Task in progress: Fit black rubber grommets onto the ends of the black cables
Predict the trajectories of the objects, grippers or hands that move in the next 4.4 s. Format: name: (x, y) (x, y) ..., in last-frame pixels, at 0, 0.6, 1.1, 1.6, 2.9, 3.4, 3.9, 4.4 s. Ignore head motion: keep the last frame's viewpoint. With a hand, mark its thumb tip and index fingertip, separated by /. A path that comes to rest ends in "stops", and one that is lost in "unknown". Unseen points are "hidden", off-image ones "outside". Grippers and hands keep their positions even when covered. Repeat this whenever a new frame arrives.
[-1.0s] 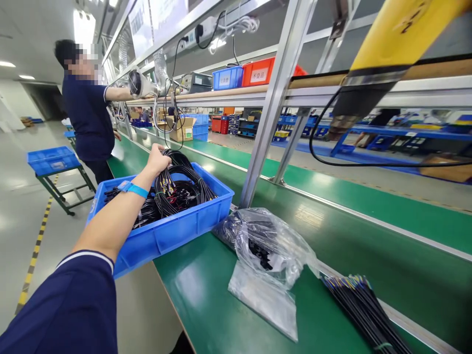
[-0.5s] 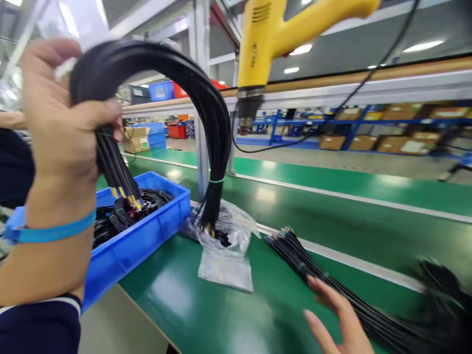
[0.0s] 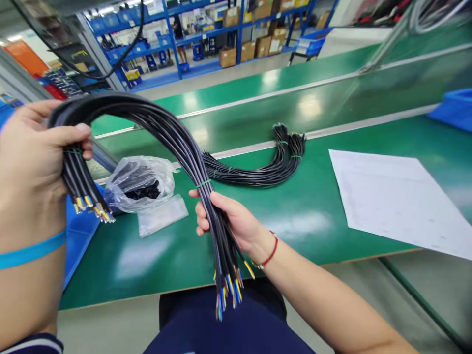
bundle of black cables with green ties: (153, 120) (187, 153) (202, 143) (247, 151) (271, 173) (259, 180) (263, 180) (270, 180)
left hand: (77, 127)/(76, 117) (145, 164)/(135, 155) (160, 164)/(148, 151) (275, 313)/(255, 216) (215, 163)/(217, 165) (210, 166)/(214, 167) (208, 161)/(209, 164) (207, 158)/(210, 156)
right hand: (212, 195)/(195, 197) (221, 195)/(214, 191) (243, 196)/(231, 188) (251, 233)/(261, 211) (298, 153)/(303, 144) (279, 160)/(275, 148) (276, 141)/(279, 142) (306, 156)/(312, 144)

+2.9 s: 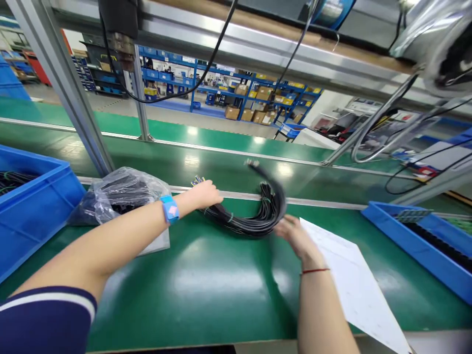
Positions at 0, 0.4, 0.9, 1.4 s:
bundle of black cables with green ties: (258, 227) (245, 228) (248, 229) (254, 231)
left hand: (212, 200)/(213, 203) (205, 200)/(207, 202) (205, 196)/(206, 199) (205, 192)/(208, 192)
right hand: (284, 217)/(286, 210) (265, 215)/(263, 204) (264, 197)/(266, 199) (286, 219)/(291, 210)

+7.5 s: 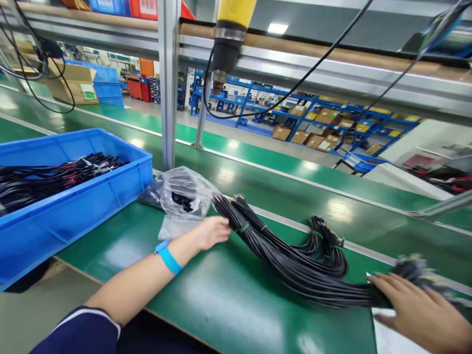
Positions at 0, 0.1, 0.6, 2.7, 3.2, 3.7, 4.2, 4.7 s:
bundle of black cables with green ties: (306, 280) (294, 273) (287, 265) (239, 219) (239, 219) (271, 272) (273, 253) (266, 254)
clear zip bag with yellow square plate: (176, 228) (176, 228) (176, 228) (176, 228) (176, 228) (176, 228) (176, 228) (193, 227)
left hand: (231, 217)/(229, 218) (223, 234)/(219, 228) (206, 234)/(206, 234) unknown

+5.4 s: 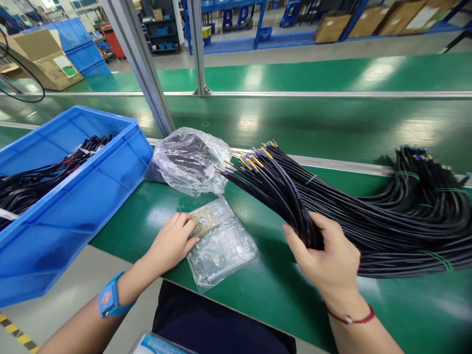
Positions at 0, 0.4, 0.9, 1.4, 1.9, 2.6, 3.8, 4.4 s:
bundle of black cables with green ties: (321, 236) (329, 234) (348, 240) (333, 239) stops
clear zip bag with yellow square plate: (219, 242) (217, 237) (195, 238) (216, 242) (230, 250) stops
plastic bag of black grommets: (189, 161) (189, 161) (189, 161) (189, 161) (181, 157) (174, 156) (177, 161) (172, 161)
left hand: (195, 236)/(197, 225) (184, 219)/(178, 226) (150, 226)/(147, 230) (168, 236)/(175, 224) (185, 130)/(182, 139) (183, 150)/(176, 148) (172, 187)/(171, 178) (178, 189)/(183, 192)
right hand: (286, 224)/(299, 214) (291, 223)/(303, 212) (265, 198)/(276, 180) (254, 266)/(243, 240) (252, 233)/(241, 221) (199, 134)/(197, 145) unknown

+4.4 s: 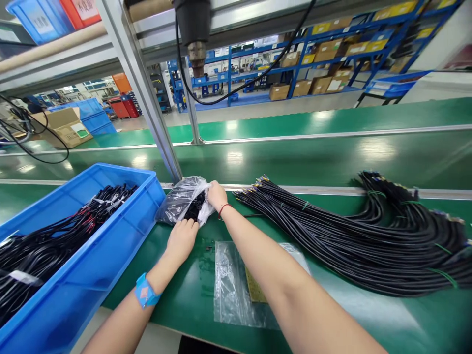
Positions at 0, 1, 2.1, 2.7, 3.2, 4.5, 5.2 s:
small black rubber grommet: hidden (224, 244) (240, 246) (236, 238) (258, 246) (267, 258) (276, 276)
single black cable: hidden hidden hidden (286, 275) (289, 262) (293, 269) (302, 281)
left hand: (194, 228)/(198, 231) (223, 247)/(229, 244) (236, 251)/(242, 246) (236, 239)/(236, 232) (261, 246)/(256, 240) (277, 256)/(266, 254) (276, 274)/(280, 276)
right hand: (206, 187)/(210, 187) (272, 211)/(273, 205) (281, 233)/(276, 227) (292, 277)/(277, 274) (295, 259)/(289, 263) (290, 263)/(280, 262) (289, 272)/(312, 297)

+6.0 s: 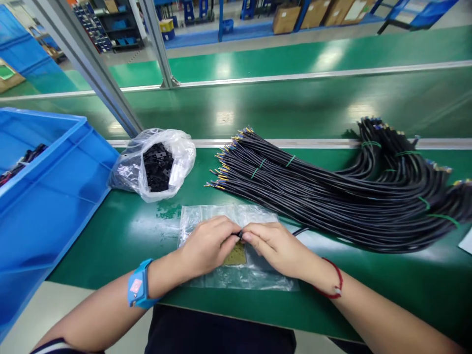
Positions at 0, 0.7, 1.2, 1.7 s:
small black rubber grommet: (240, 235) (242, 239) (269, 304) (247, 287)
single black cable: (265, 239) (266, 241) (276, 272) (265, 262)
left hand: (237, 235)/(242, 236) (237, 240)/(237, 244) (259, 340)/(252, 314) (177, 186)/(178, 181)
right hand: (243, 231)/(255, 250) (249, 239)/(245, 248) (259, 201)/(257, 191) (265, 207)/(262, 202)

